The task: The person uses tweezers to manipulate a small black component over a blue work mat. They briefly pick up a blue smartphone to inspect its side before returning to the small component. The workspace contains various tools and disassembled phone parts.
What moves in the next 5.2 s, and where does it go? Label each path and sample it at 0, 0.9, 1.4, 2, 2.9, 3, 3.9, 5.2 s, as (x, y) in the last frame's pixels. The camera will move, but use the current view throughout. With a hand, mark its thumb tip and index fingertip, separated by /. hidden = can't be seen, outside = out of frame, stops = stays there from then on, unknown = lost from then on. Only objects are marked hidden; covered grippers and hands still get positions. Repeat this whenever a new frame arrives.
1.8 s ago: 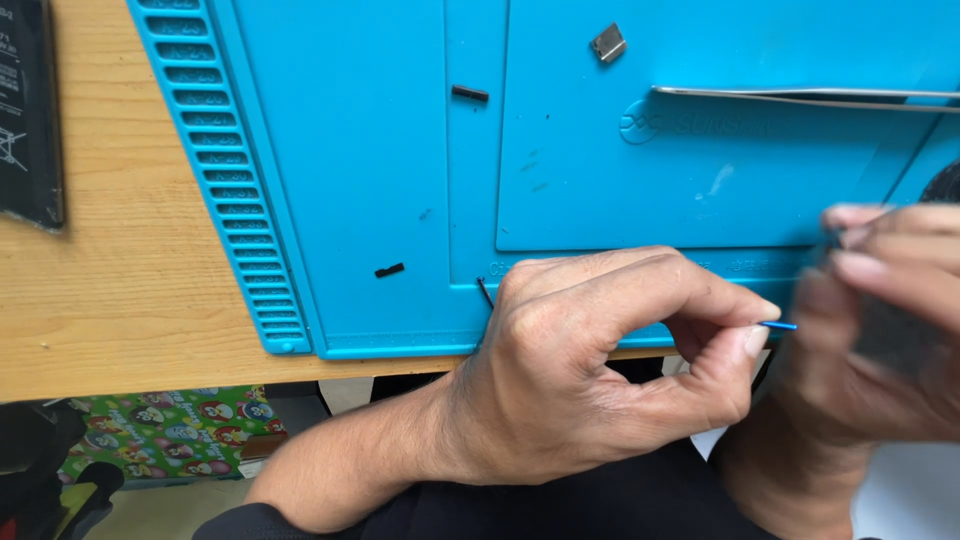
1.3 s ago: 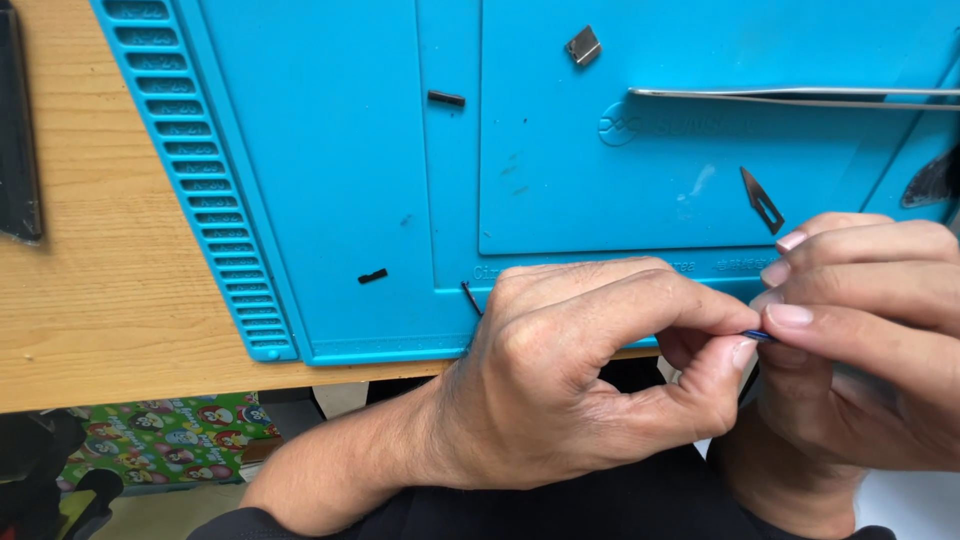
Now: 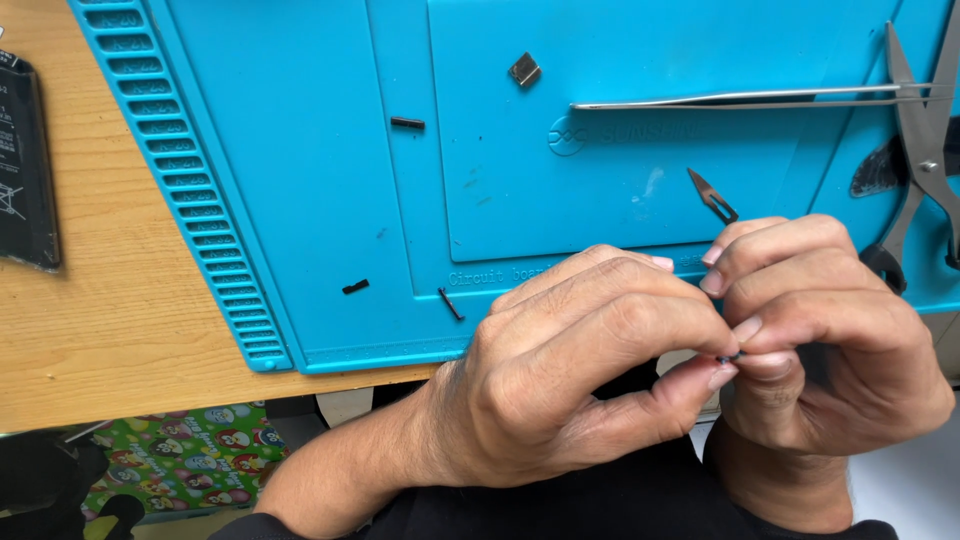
small blue and black phone button: (729, 359) (733, 367) (731, 368) (747, 367) (740, 373) (740, 370) (725, 363) (698, 339)
scalpel blade: (713, 197) (713, 197) (713, 197) (713, 197) (713, 197) (713, 197) (713, 197) (746, 351)
left hand: (731, 357)/(718, 341) (736, 380)/(720, 357) (732, 369)/(727, 357) (738, 375)/(740, 359) (753, 385)/(743, 358) (752, 384)/(743, 356) (719, 359)/(720, 351) (671, 323)/(684, 328)
right hand: (766, 349)/(752, 330) (753, 378)/(753, 344) (745, 379)/(759, 353) (766, 374)/(765, 350) (768, 385)/(748, 349) (763, 383)/(748, 348) (770, 374)/(774, 344) (756, 349)/(776, 326)

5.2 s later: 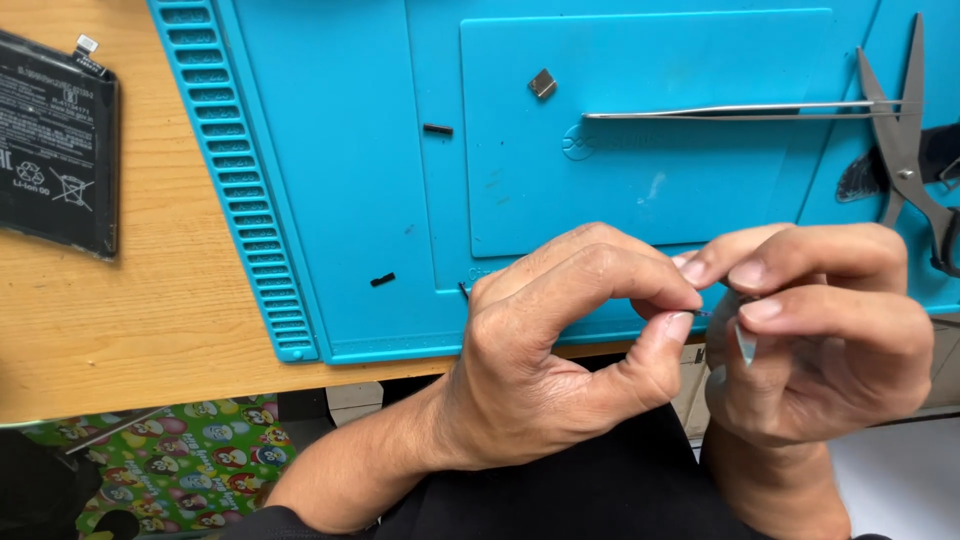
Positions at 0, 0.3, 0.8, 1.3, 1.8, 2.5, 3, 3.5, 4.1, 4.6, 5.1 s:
small blue and black phone button: (701, 314) (696, 313) (690, 316) (690, 316) (700, 317) (732, 330) (734, 333) (748, 351) (751, 359) (748, 352) (773, 362)
scalpel blade: (744, 333) (715, 318) (703, 321) (700, 322) (707, 322) (748, 341) (748, 346) (757, 362) (758, 375) (753, 361) (781, 374)
left hand: (675, 301)/(688, 302) (676, 303)/(679, 303) (667, 304)/(668, 311) (672, 306)/(666, 310) (680, 307)/(679, 308) (704, 305)/(716, 323) (703, 308)/(708, 337) (716, 328)/(714, 351) (716, 337)/(721, 365) (719, 328)/(722, 348) (738, 332)/(744, 355)
right hand: (753, 328)/(771, 311) (708, 329)/(755, 328) (690, 329)/(745, 333) (682, 343)/(736, 334) (680, 349)/(740, 332) (691, 371)/(784, 335) (696, 365)/(787, 341) (735, 378)/(806, 372) (714, 407)/(790, 361) (707, 392)/(784, 360) (720, 407)/(816, 372)

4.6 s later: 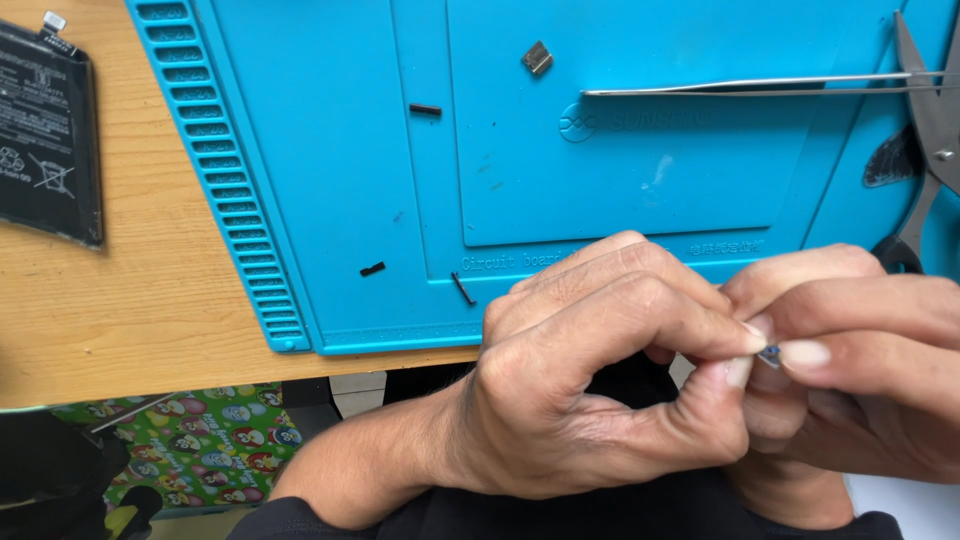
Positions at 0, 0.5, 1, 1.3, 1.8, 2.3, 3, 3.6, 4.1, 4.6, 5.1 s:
small blue and black phone button: (768, 353) (796, 365) (807, 362) (803, 358) (821, 370) (826, 371) (812, 356) (812, 390) (805, 405) (775, 386) (770, 331)
scalpel blade: (773, 361) (802, 374) (804, 372) (791, 371) (805, 380) (816, 378) (787, 362) (768, 180) (752, 178) stops
left hand: (735, 325)/(738, 347) (757, 330)/(763, 356) (779, 335)/(776, 361) (768, 325)/(776, 359) (788, 345)/(791, 360) (799, 345)/(796, 368) (783, 337)/(780, 357) (789, 375)/(785, 368) (808, 398)/(805, 398) (774, 380)/(759, 383) (549, 200)/(561, 231)
right hand: (721, 390)/(807, 359) (735, 406)/(843, 372) (726, 376)/(837, 359) (729, 372)/(826, 358) (739, 412)/(855, 381) (736, 402)/(861, 374) (724, 358)/(816, 350) (787, 183)/(795, 197) (819, 430)/(814, 378) (796, 396)/(772, 367) (791, 318)/(786, 310)

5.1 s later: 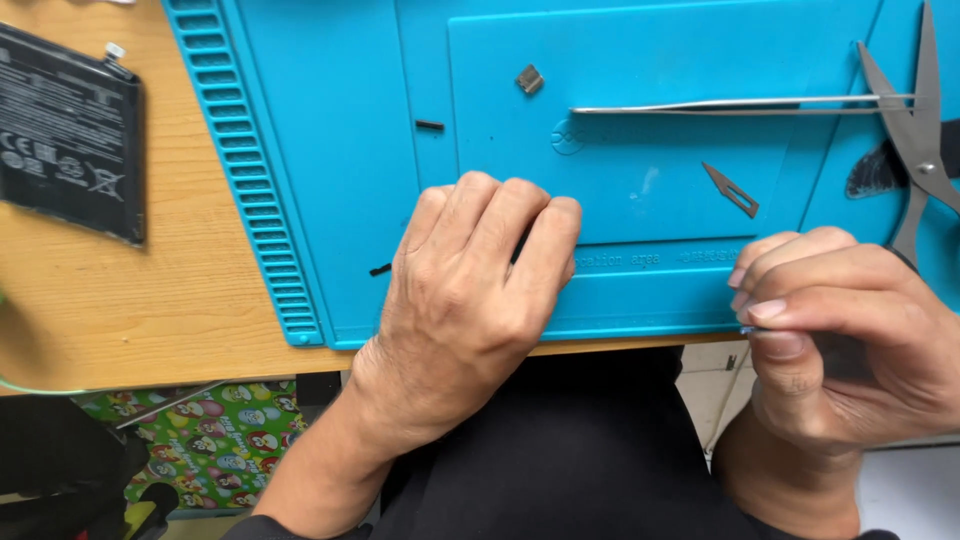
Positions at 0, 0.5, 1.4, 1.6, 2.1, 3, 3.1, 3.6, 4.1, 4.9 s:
small blue and black phone button: (749, 330) (748, 336) (739, 408) (736, 404) (453, 324) (428, 299) (433, 298) hidden hidden (607, 401)
scalpel blade: (730, 191) (730, 191) (730, 191) (730, 191) (730, 191) (730, 191) (730, 186) (728, 198) (694, 263) (622, 402)
left hand: (535, 203)/(549, 233) (563, 285)/(533, 292) (731, 421)/(719, 403) (727, 419)/(716, 403) (465, 333)/(450, 335) (437, 310)/(408, 296) (435, 310)/(417, 294) (466, 331)/(472, 308) (491, 339)/(502, 335) (597, 423)/(598, 389)
right hand: (767, 318)/(765, 311) (764, 328)/(755, 314) (757, 409)/(739, 380) (755, 405)/(734, 379) (653, 261)/(649, 241) (766, 214)/(787, 189) (761, 204)/(782, 188) (763, 191)/(783, 210) (729, 301)/(734, 295) (632, 388)/(637, 370)

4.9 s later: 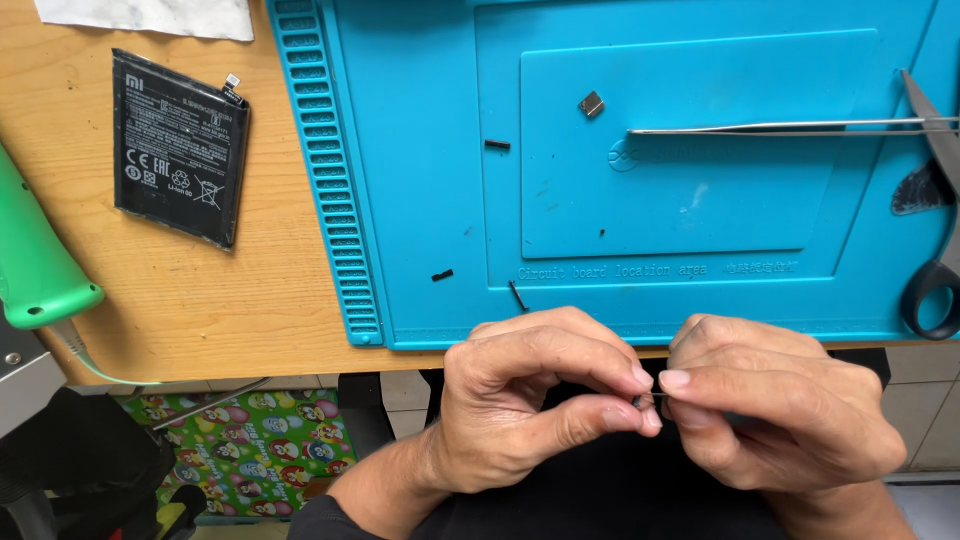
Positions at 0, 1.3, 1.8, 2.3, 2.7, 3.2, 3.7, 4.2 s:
small blue and black phone button: (648, 396) (657, 386) (653, 376) hidden hidden hidden hidden (541, 303)
scalpel blade: (662, 397) hidden hidden hidden (689, 333) (622, 321) (569, 311) (559, 312)
left hand: (639, 417)/(639, 385) (653, 400)/(667, 364) (648, 384)/(661, 360) (643, 374)/(666, 356) (572, 337)/(575, 328) (550, 300)/(553, 304) (542, 321)/(549, 305) (515, 334)/(538, 326)
right hand: (668, 389)/(673, 372) (686, 383)/(690, 372) (686, 369)/(686, 356) (681, 372)/(678, 356) (706, 348)/(703, 316) (604, 318)/(611, 313) (583, 318)/(591, 313) (580, 321)/(587, 310)

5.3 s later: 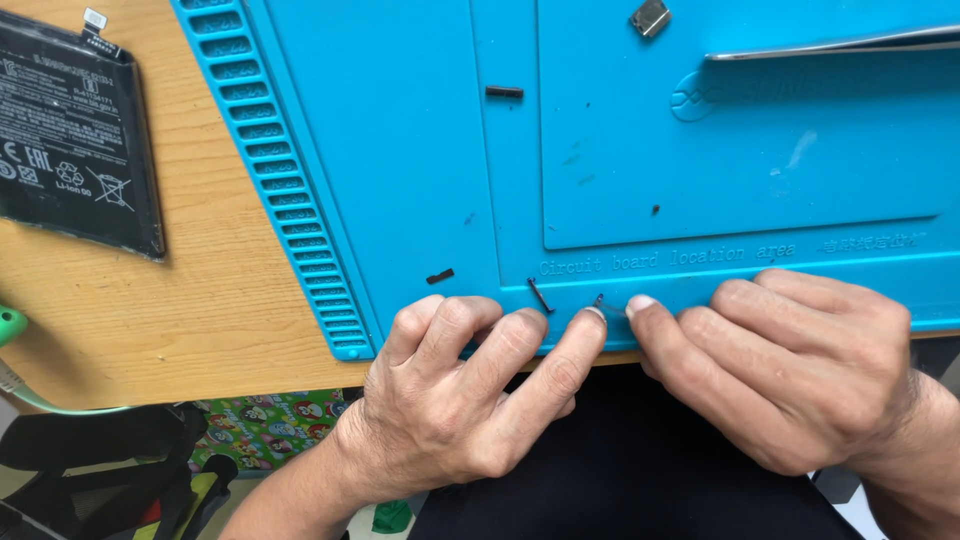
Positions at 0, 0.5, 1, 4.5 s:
scalpel blade: (618, 307) (622, 307) (787, 389) (908, 293)
left hand: (576, 351)/(595, 322) (583, 346)/(601, 324) (610, 301)/(583, 306) (436, 342)/(436, 349)
right hand: (641, 329)/(644, 312) (640, 326)/(647, 311) (815, 362)/(785, 330) unknown

